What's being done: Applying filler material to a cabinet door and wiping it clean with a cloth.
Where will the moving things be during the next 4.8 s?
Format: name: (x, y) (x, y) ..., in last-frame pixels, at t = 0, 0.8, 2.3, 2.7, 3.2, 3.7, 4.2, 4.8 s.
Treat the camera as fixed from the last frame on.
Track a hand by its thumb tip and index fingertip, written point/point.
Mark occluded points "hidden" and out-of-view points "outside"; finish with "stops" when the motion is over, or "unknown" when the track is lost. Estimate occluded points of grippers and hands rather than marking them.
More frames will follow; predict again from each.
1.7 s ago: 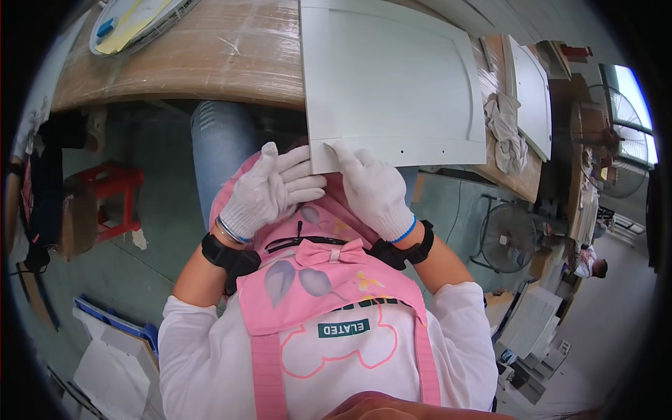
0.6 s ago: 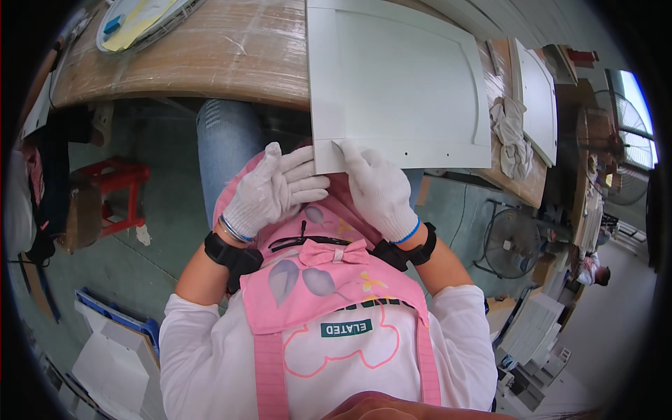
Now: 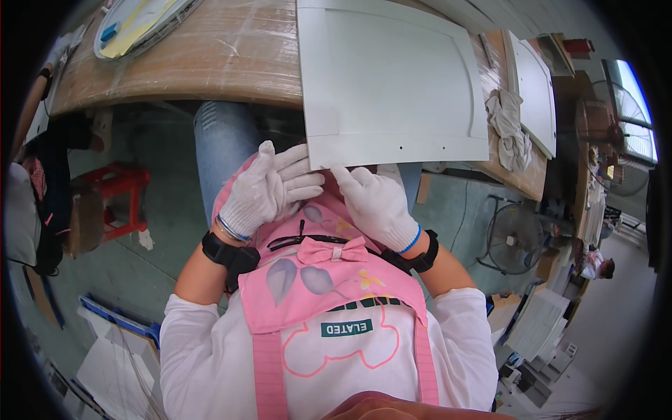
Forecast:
white cabinet door: (391, 82) (393, 80) (351, 92) (350, 89) stops
small metal scraper blade: (324, 169) (346, 150) (281, 29) (285, 28) (282, 27) (285, 27) (285, 31) (282, 26)
left hand: (263, 140)/(310, 149) (261, 141)/(307, 150) (284, 135)/(297, 134) (284, 136)/(298, 132) (284, 133)/(296, 131) stops
right hand: (347, 189)/(334, 163) (356, 174)/(350, 146) (308, 34)/(287, 20) (310, 34)/(289, 21) (307, 30)/(288, 19) (309, 32)/(290, 21) (310, 35)/(294, 22) (305, 34)/(287, 20)

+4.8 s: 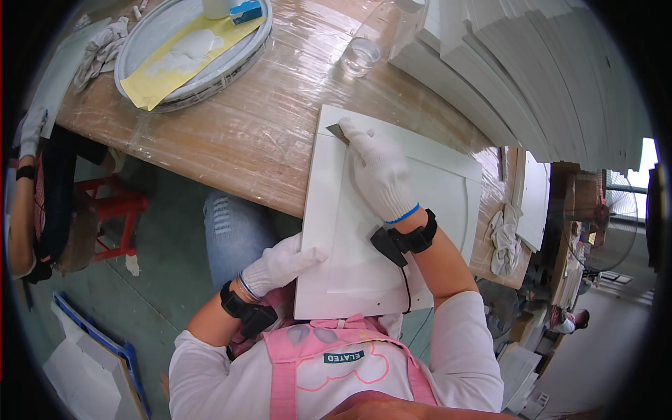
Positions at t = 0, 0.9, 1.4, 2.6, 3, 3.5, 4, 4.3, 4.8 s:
white cabinet door: (385, 213) (384, 216) (385, 219) (376, 213) (379, 216) (376, 214) (370, 211) (368, 212) (355, 216)
small metal scraper blade: (336, 131) (316, 167) (367, 129) (460, 169) (478, 174) (469, 179) (474, 169) (467, 181) (466, 181)
left hand: (324, 250)/(330, 240) (323, 251)/(328, 240) (317, 252)/(322, 237) (298, 245)/(299, 229) (300, 243)/(300, 227) (286, 234)/(288, 221) (280, 228)/(280, 215) (278, 227)/(276, 214) (260, 217)/(262, 211)
right hand: (357, 148)/(342, 126) (350, 173)/(335, 148) (371, 145)/(375, 128) (460, 181)/(464, 171) (473, 183)/(476, 173) (475, 188)/(474, 178) (476, 175)/(473, 164) (473, 190)/(467, 177) (475, 187)/(469, 179)

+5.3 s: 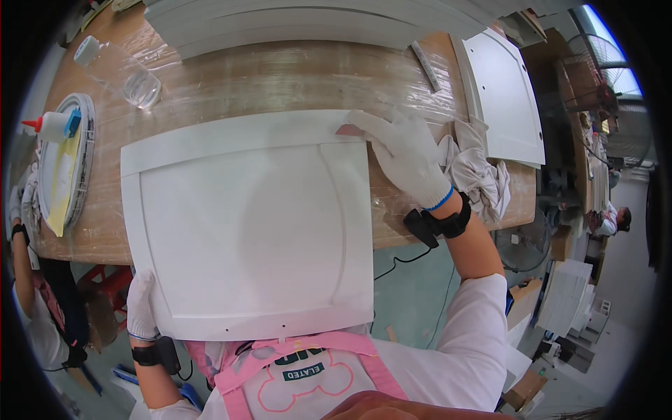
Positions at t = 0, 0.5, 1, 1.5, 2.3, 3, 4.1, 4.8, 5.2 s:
white cabinet door: (248, 226) (247, 226) (248, 227) (247, 225) (247, 226) (248, 224) (250, 215) (248, 207) (248, 207)
small metal scraper blade: (348, 130) (341, 137) (342, 137) (343, 131) (341, 143) (371, 126) (355, 203) (351, 237) (349, 233)
left hand: (144, 271)/(158, 260) (142, 271)/(154, 261) (142, 271)/(154, 262) (142, 270)/(155, 261) (142, 271)/(154, 262) (143, 271)/(153, 262) (153, 292)/(160, 279) (148, 287)/(151, 276) (147, 286)/(151, 276)
right hand: (370, 134)/(353, 122) (357, 140)/(342, 125) (358, 141)/(341, 124) (358, 137)/(344, 121) (358, 143)/(343, 128) (373, 128)/(375, 120) (370, 215)/(357, 198) (378, 253)/(353, 235) (380, 247)/(354, 229)

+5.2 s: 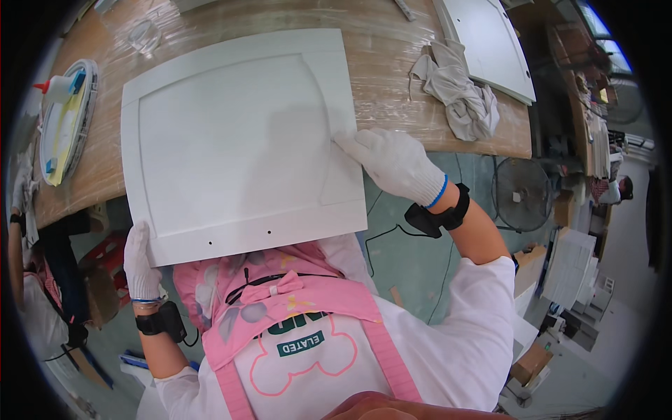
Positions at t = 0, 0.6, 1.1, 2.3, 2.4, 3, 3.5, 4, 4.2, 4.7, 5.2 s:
white cabinet door: (240, 143) (240, 142) (241, 143) (239, 142) (242, 141) (242, 140) (242, 140) (271, 119) (274, 116) stops
small metal scraper blade: (335, 141) (341, 152) (334, 134) (342, 139) (343, 140) (344, 185) (346, 170) (348, 154) (266, 196) (301, 181) (319, 169)
left hand: (138, 225)/(143, 219) (138, 224)/(144, 219) (138, 225)/(143, 218) (138, 223)/(145, 215) (138, 223)/(144, 215) (138, 223)/(145, 214) (140, 219)/(146, 210) (203, 215)/(213, 194) (210, 221)/(219, 193) (214, 233)/(228, 203) (212, 233)/(229, 208)
right hand: (368, 155)/(340, 135) (373, 163)/(346, 143) (363, 151)/(338, 130) (353, 200)/(332, 183) (358, 167)/(341, 148) (376, 189)/(352, 176) (358, 224)/(332, 212) (345, 175)/(345, 150) (281, 219)/(267, 194) (305, 211)/(299, 178) (313, 200)/(316, 165)

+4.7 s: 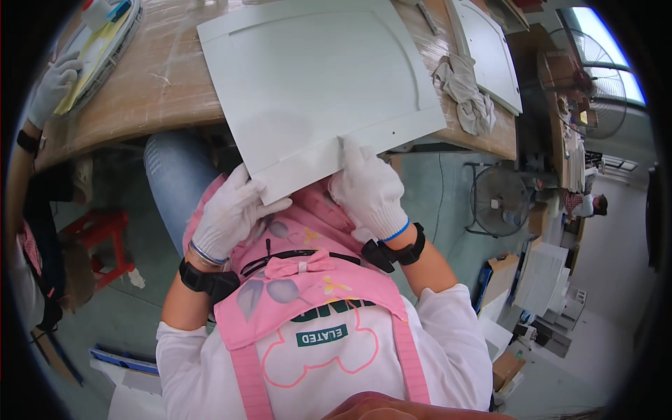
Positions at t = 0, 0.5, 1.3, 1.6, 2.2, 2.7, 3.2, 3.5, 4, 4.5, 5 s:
white cabinet door: (318, 88) (317, 91) (317, 85) (321, 78) (313, 83) (290, 84) stops
small metal scraper blade: (341, 145) (365, 133) (346, 123) (355, 116) (378, 99) (442, 40) (421, 39) stops
crumpled off-white cloth: (465, 94) (465, 94) (465, 94) (465, 94) (465, 94) (465, 94) (456, 86) (455, 90) (452, 84) (439, 80) (439, 78)
clear plastic bottle with white cap: outside outside outside outside outside outside outside outside (155, 61) (163, 41) (176, 31)
left hand: (258, 178)/(267, 156) (256, 177)/(269, 161) (194, 169)/(253, 167) (211, 160)/(260, 160) (253, 166)/(264, 151) (163, 152)/(163, 146) outside outside (150, 80)/(147, 34) (147, 53)/(155, 23) (155, 42)/(167, 11)
right hand: (343, 172)/(343, 141) (356, 160)/(365, 129) (332, 163)/(329, 137) (296, 189)/(275, 165) (383, 114)/(381, 95) (441, 41)/(443, 37) (458, 91)/(478, 85) (457, 108)/(471, 99) (462, 97)/(460, 81) (448, 97)/(446, 84) (447, 94)/(445, 81)

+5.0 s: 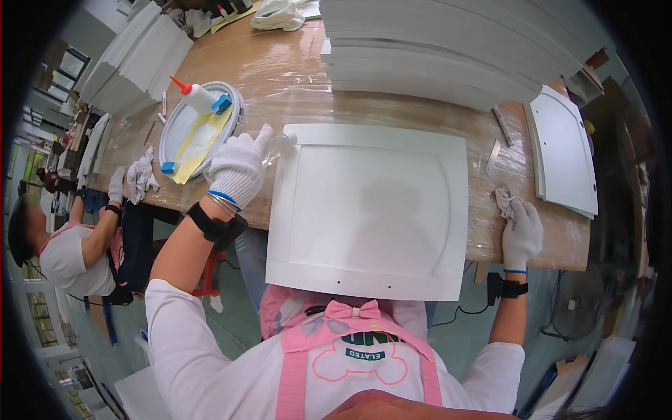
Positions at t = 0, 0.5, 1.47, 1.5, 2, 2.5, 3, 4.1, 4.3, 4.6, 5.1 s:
crumpled off-white cloth: (506, 202) (509, 201) (529, 209) (524, 204) (432, 145) (335, 141) (256, 165) (307, 153) (280, 143) (330, 148) (284, 144)
clear plastic bottle with white cap: (272, 151) (360, 129) (253, 97) (248, 100) stops
left hand: (256, 156)/(263, 127) (366, 140)/(370, 115) (263, 102)/(240, 80) (259, 103)/(235, 83) (291, 234)/(268, 191) (302, 239)/(271, 197) (306, 240)/(278, 198) (303, 239)/(277, 200) (299, 239)/(277, 202) (296, 239)/(277, 206) (294, 235)/(283, 204)
right hand: (515, 215)/(515, 200) (513, 214)/(515, 202) (525, 212)/(522, 196) (523, 209)/(519, 192) (440, 140)/(439, 133) (350, 129)/(353, 121) (285, 163)/(289, 149) (324, 126)/(335, 123) (300, 129)/(307, 126) (338, 121)/(347, 119) (288, 152)/(295, 146)

